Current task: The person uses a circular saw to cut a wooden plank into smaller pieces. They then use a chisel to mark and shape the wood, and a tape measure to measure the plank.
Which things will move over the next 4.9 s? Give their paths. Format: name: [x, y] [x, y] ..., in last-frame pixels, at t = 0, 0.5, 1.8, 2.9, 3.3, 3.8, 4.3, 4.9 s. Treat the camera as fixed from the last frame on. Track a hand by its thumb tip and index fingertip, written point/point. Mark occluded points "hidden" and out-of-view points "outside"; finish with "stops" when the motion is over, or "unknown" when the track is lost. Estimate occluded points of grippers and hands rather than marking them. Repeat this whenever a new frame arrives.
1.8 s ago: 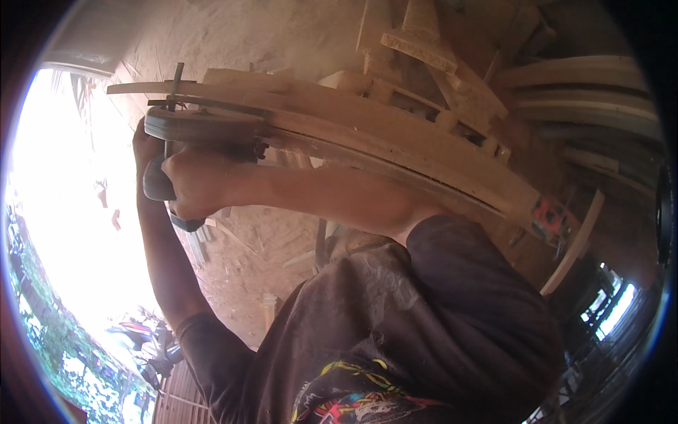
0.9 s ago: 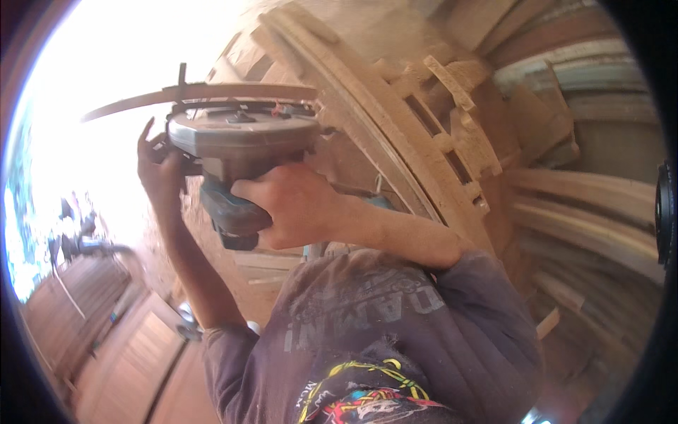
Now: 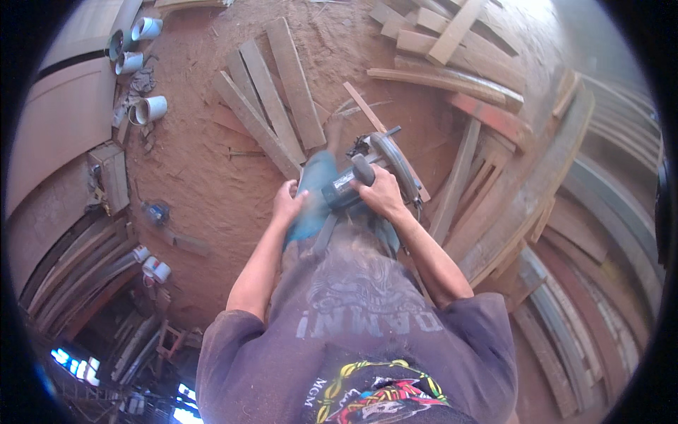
teal circular saw: [371, 175] [346, 86] [336, 66] stops
pale sawn wooden plank: [524, 191] [524, 191] [524, 191] [511, 201] [515, 207] [478, 187] [498, 241] [454, 227]
thin wooden offcut: hidden hidden hidden [544, 179] [560, 90] hidden hidden hidden
left hand: [306, 193]/[293, 181] [340, 195]/[323, 172] [335, 187]/[321, 164] [344, 156]/[332, 141] [356, 170]/[349, 157] [423, 237]/[413, 230] [415, 246]/[412, 236] [383, 261]/[380, 248]
right hand: [353, 181]/[360, 171] [341, 93]/[347, 91] [446, 164]/[455, 155] [481, 240]/[514, 242] [493, 232]/[520, 236] [419, 245]/[431, 244] [428, 279]/[436, 270] [380, 268]/[382, 258]

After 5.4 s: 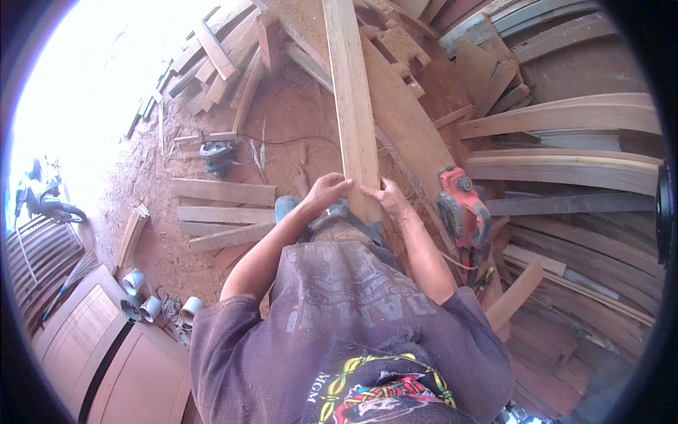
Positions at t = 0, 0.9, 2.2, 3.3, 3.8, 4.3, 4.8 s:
pale sawn wooden plank: [353, 95] [332, 102] [348, 114] [355, 89] [373, 114] [360, 115] [380, 116]
left hand: [352, 181]/[348, 182] [314, 138]/[365, 142] [331, 99]/[328, 107] [371, 104]/[359, 96] [343, 146]/[339, 143] [344, 85]/[354, 94] [366, 82]/[379, 92]
right hand: [361, 187]/[362, 178] [367, 201]/[381, 165] [386, 202]/[393, 181] [384, 203]/[392, 181] [396, 198]/[387, 189] [386, 217]/[390, 191] [403, 240]/[413, 223]

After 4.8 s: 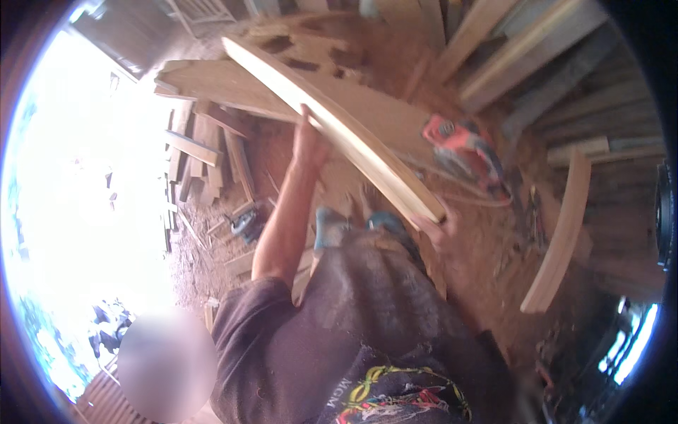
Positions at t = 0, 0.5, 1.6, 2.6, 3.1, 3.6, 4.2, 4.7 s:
pale sawn wooden plank: [334, 122] [279, 132] [326, 152] [530, 211] [562, 200] [550, 205] [553, 220] [553, 217]
chisel with yellow and black handle: [534, 200] [534, 200] [534, 200] [534, 200] [534, 200] [534, 200] [519, 188] [513, 186]
bunch of red-handled chisels: hidden hidden hidden [543, 221] [543, 221] [535, 219] [527, 216] [515, 222]
left hand: [301, 105]/[322, 102] [301, 122]/[310, 111] [279, 119]/[295, 110] [515, 209]/[525, 184] [493, 214]/[504, 194] [514, 229]/[530, 214] [511, 208]/[519, 210] [502, 211]/[510, 212]
right hand: [416, 215]/[418, 193] [413, 227]/[424, 200] [412, 217]/[439, 186] [487, 246]/[520, 226] [528, 236]/[548, 237] [520, 234]/[539, 233] [530, 222]/[544, 220] [531, 219]/[545, 214]

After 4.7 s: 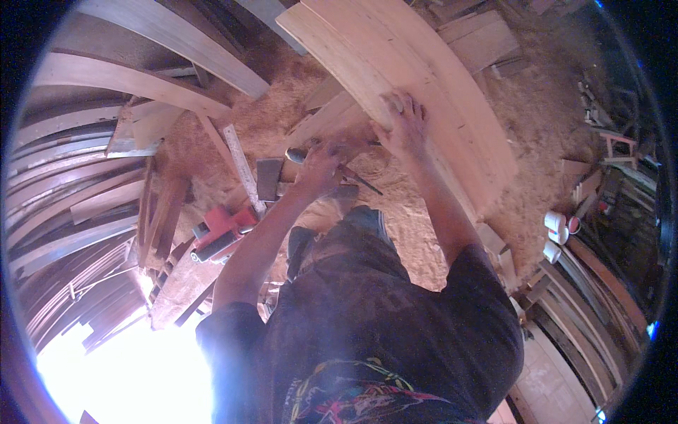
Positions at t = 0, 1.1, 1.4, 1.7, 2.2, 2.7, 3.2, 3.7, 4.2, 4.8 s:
pale sawn wooden plank: [379, 101] [385, 101] [402, 78] [402, 79] [401, 86] [401, 86] [401, 86] [401, 86] hidden hidden
smooth light wooden board: [415, 87] [423, 83] [431, 60] [434, 70] [424, 72] [424, 72] [424, 72] [424, 72] hidden hidden
smooth light wooden board: [449, 71] [457, 70] [460, 48] [461, 57] [443, 56] [443, 56] [443, 56] [443, 56] hidden hidden
hatchet with dark head: [271, 180] [271, 180] [271, 180] [271, 180] [271, 180] [301, 184] [335, 136] [310, 145] hidden hidden
chisel with yellow and black handle: [300, 156] [292, 158] [294, 159] [295, 154] [307, 155] [306, 154] [356, 105] [318, 125] hidden hidden
bunch of red-handled chisels: [350, 170] [346, 171] [349, 171] [352, 171] [337, 160] [336, 160] [383, 118] hidden hidden hidden
left hand: [335, 170]/[345, 154] [326, 174]/[328, 167] [332, 174]/[335, 168] [332, 168]/[336, 157] [312, 187]/[273, 164] [318, 201]/[299, 155] [352, 157]/[357, 108] [287, 290]/[269, 266] outside [248, 397]/[245, 396]
right hand: [376, 123]/[383, 95] [368, 117]/[376, 91] [382, 90]/[393, 66] [379, 99]/[391, 74] [346, 175]/[347, 147] [343, 173]/[344, 143] [382, 133]/[391, 107] [330, 159]/[330, 131] [300, 282]/[289, 274] [289, 280]/[284, 274]

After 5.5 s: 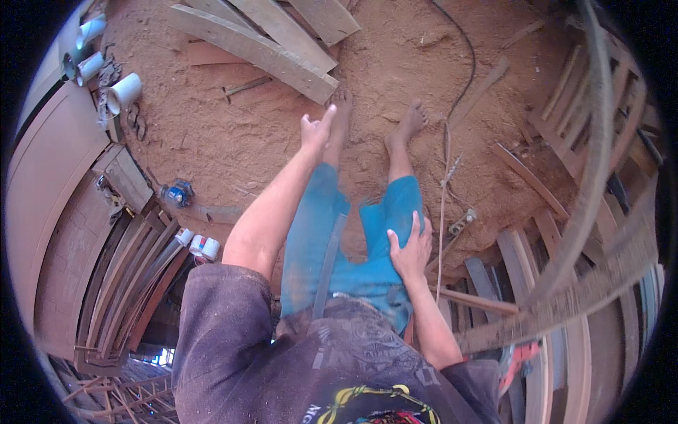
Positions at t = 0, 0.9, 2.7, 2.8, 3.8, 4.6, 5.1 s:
narrow grey wooden plank: [257, 51] [171, 118] [573, 219] [571, 218] [643, 190] [650, 170] [625, 140]
left hand: [336, 109]/[305, 120] [193, 243]/[212, 205] [481, 253]/[477, 275] [483, 252]/[478, 271] [644, 243]/[646, 185] unknown
right hand: [392, 234]/[417, 213] [373, 219]/[388, 195] [500, 356]/[535, 314] [503, 355]/[536, 312] [518, 318]/[561, 304] [518, 303]/[541, 293] [532, 309]/[556, 297]

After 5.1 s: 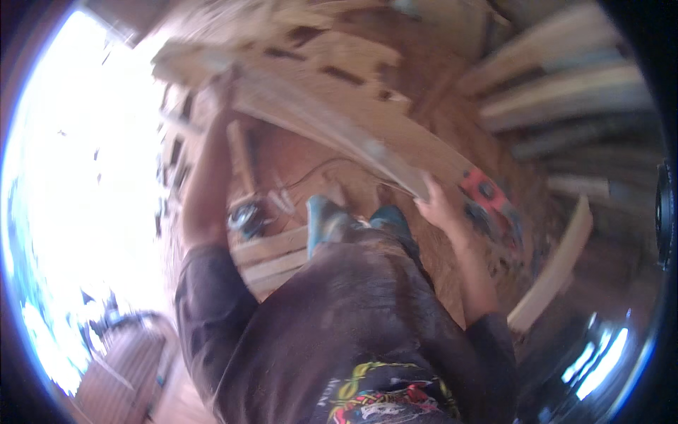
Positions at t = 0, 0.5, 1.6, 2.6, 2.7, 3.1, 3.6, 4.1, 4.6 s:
narrow grey wooden plank: [323, 122] [286, 124] [277, 139] [297, 135] [301, 135] [312, 136] [302, 125] [284, 124] [284, 124]
chisel with yellow and black handle: hidden [558, 254] hidden hidden hidden [572, 202] [511, 195] [403, 187] [361, 183]
dark metal pincers: hidden hidden hidden hidden hidden hidden [419, 135] [432, 158] [432, 158]
left hand: [229, 67]/[218, 76] [215, 77]/[192, 82] [279, 137]/[296, 132] [371, 168]/[343, 173] [377, 166]/[349, 172] [347, 158]/[351, 123] [316, 137]/[318, 107] [395, 217]/[394, 182] [364, 184]/[373, 164]
right hand: [416, 198]/[420, 170] [482, 212]/[492, 203] [528, 233]/[529, 233] [535, 249]/[538, 247] [540, 253]/[543, 251] [550, 228]/[558, 221] [425, 150]/[430, 134] [420, 210]/[426, 193] [523, 254]/[523, 250]

